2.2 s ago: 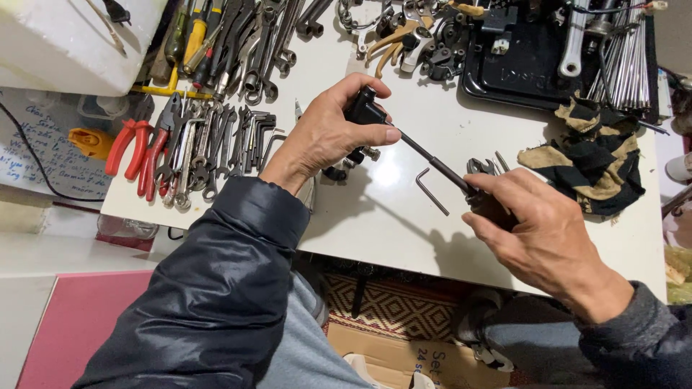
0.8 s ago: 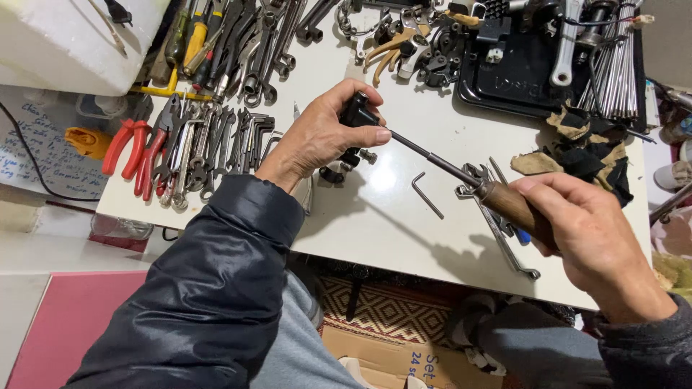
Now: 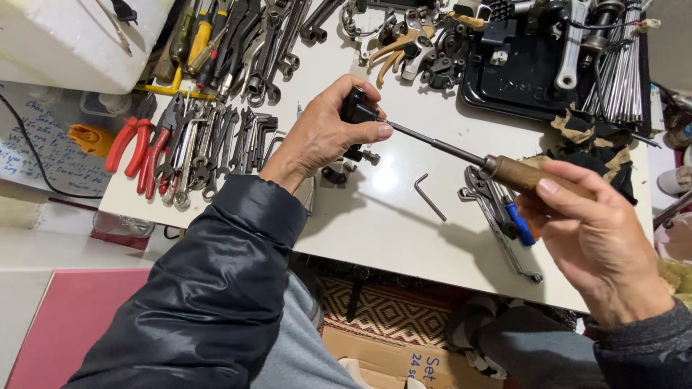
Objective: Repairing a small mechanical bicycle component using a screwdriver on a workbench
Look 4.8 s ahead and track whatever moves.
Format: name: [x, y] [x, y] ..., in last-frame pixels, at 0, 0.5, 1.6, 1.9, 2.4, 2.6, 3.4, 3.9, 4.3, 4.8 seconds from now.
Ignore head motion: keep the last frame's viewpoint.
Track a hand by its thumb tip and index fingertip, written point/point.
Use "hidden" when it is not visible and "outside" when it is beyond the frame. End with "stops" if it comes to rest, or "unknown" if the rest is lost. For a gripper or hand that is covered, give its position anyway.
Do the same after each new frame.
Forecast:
wooden-handled screwdriver: [486, 164] [481, 165] [481, 165] [483, 163] [486, 163] [483, 168] [481, 169] [474, 174] [480, 174] [483, 164]
right hand: [543, 190]/[549, 166] [562, 164]/[528, 174] [548, 176]/[538, 160] [543, 198]/[550, 155] [559, 175]/[549, 164] [557, 174]/[537, 172] [556, 172]/[526, 178] [530, 181]/[503, 198] [548, 177]/[525, 180] [548, 179]/[551, 172]

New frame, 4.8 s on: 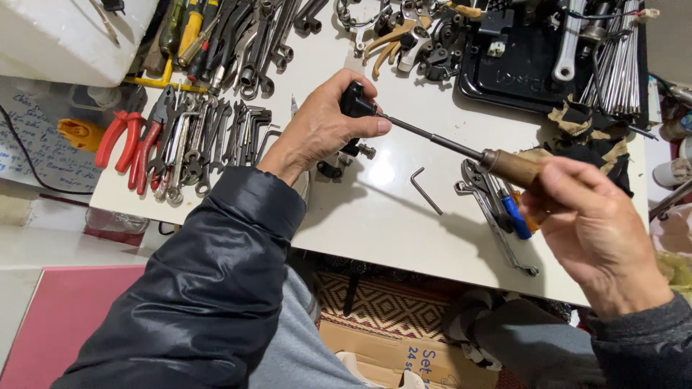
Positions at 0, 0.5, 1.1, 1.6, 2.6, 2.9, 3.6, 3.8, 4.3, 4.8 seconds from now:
wooden-handled screwdriver: [482, 158] [480, 160] [476, 158] [472, 166] [467, 180] [465, 191] [469, 195] stops
right hand: [547, 173]/[551, 165] [560, 159]/[531, 167] [531, 194]/[537, 158] [547, 168]/[516, 171] [492, 228]/[497, 173] [506, 201]/[474, 220] [509, 205]/[479, 208] [501, 220]/[496, 186] [506, 219]/[494, 189] [497, 232]/[485, 193]

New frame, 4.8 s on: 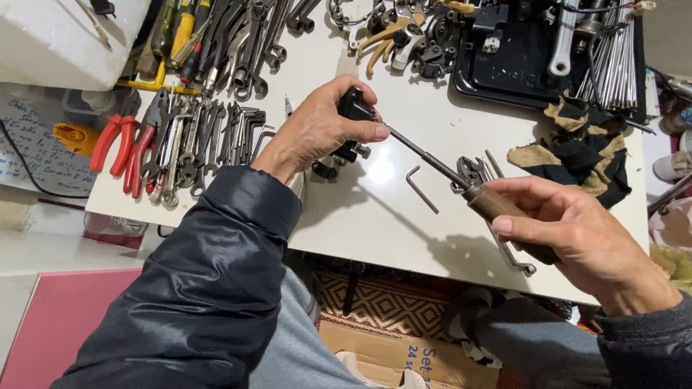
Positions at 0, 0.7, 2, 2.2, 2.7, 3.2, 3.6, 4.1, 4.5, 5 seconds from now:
black brake master cylinder body: [353, 111] [352, 112] [361, 120] stops
left hand: [387, 133]/[370, 107] [385, 133]/[372, 106] [382, 146]/[380, 112] [383, 144]/[381, 113] [380, 144]/[379, 112] [380, 147]/[379, 114] [381, 143]/[379, 111] [382, 145]/[380, 113] stops
right hand: [496, 228]/[484, 190] [511, 210]/[490, 188] [503, 206]/[490, 191] [493, 224]/[491, 182] [499, 209]/[487, 196] [489, 228]/[483, 193] [495, 229]/[493, 191] [493, 230]/[484, 200] stops

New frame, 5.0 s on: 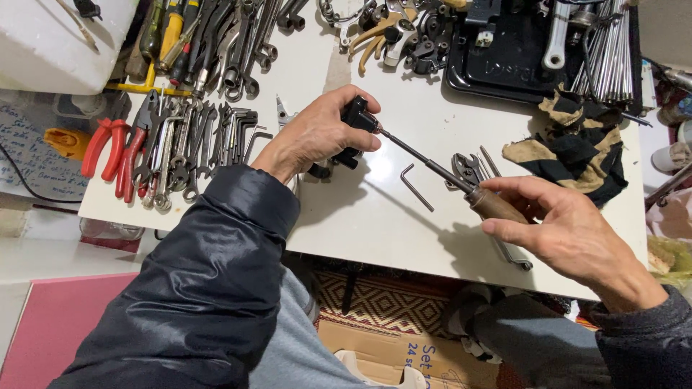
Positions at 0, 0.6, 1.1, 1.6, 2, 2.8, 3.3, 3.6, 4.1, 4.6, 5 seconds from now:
wooden-handled screwdriver: [468, 191] [471, 188] [458, 202] [465, 200] [458, 203] [472, 193] [471, 197] [472, 199] [476, 187] [477, 192] [471, 180]
black brake master cylinder body: [356, 120] [356, 130] [357, 133] [372, 139] [366, 141] [356, 130] [355, 132] [353, 134] [353, 127] [350, 129] [344, 125]
left hand: [377, 145]/[375, 113] [379, 138]/[378, 106] [381, 144]/[380, 111] [387, 149]/[396, 117] [391, 144]/[393, 118] [378, 115]/[385, 95] [378, 118]/[387, 99] [378, 126]/[387, 103] [395, 130]/[381, 108] [391, 128]/[381, 109] [382, 118]/[369, 106]
right hand: [486, 227]/[479, 190] [481, 217]/[483, 184] [455, 232]/[466, 199] [445, 186]/[449, 180] [455, 227]/[475, 212] [482, 212]/[466, 192] [482, 213]/[469, 201] [489, 213]/[469, 198] [478, 220]/[499, 184] [520, 200]/[486, 188] [490, 206]/[504, 178]

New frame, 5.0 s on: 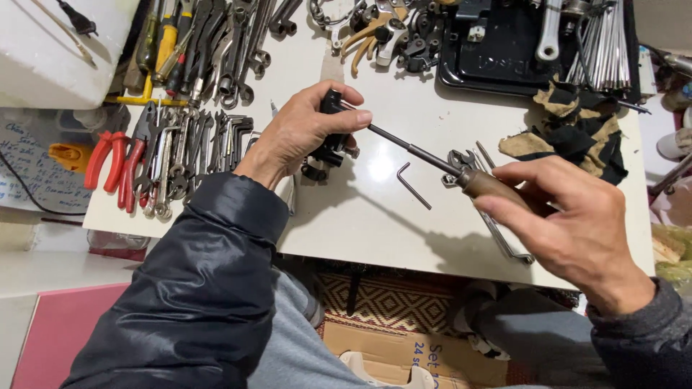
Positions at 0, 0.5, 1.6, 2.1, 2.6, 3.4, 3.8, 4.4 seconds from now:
wooden-handled screwdriver: [460, 175] [463, 180] [463, 165] [440, 194] [446, 193] [432, 204] stops
black brake master cylinder body: [333, 126] [333, 131] [331, 128] [335, 132] [362, 150] [381, 162] [338, 127] [279, 123]
black reservoir cap: hidden hidden hidden hidden [370, 147] [389, 159] [343, 117] [283, 110]
small metal screw: hidden hidden hidden hidden hidden [403, 149] [385, 162] hidden
left hand: [370, 118]/[358, 106] [376, 121]/[361, 114] [362, 113]/[350, 103] [365, 119]/[354, 104] [395, 113]/[384, 129] [409, 123]/[407, 139] [347, 82]/[355, 95] [272, 72]/[285, 87]
right hand: [481, 201]/[494, 172] [508, 188]/[498, 183] [502, 181]/[505, 168] [450, 229]/[447, 199] [445, 206]/[447, 189] [407, 153]/[407, 156] [391, 167]/[397, 166] [339, 174]/[339, 161]

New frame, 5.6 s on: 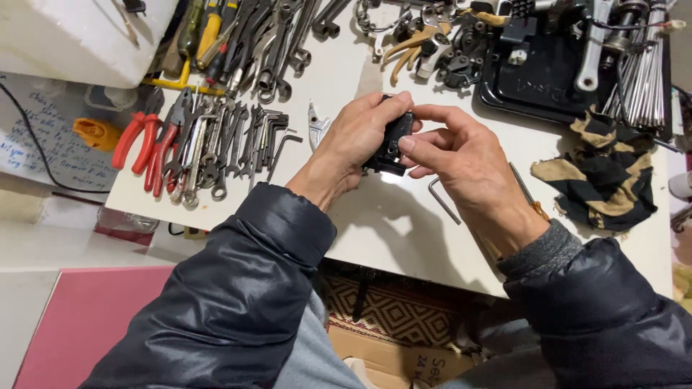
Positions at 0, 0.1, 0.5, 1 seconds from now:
black brake master cylinder body: [388, 146] [393, 146] [389, 137] [375, 129]
black reservoir cap: [398, 135] [403, 138] [433, 127] [422, 162]
left hand: [409, 92]/[411, 112] [413, 94]/[417, 115] [407, 92]/[415, 102] [384, 74]/[384, 105]
right hand: [401, 143]/[406, 112] [406, 142]/[410, 113] [434, 132]/[433, 107] [429, 153]/[416, 145]

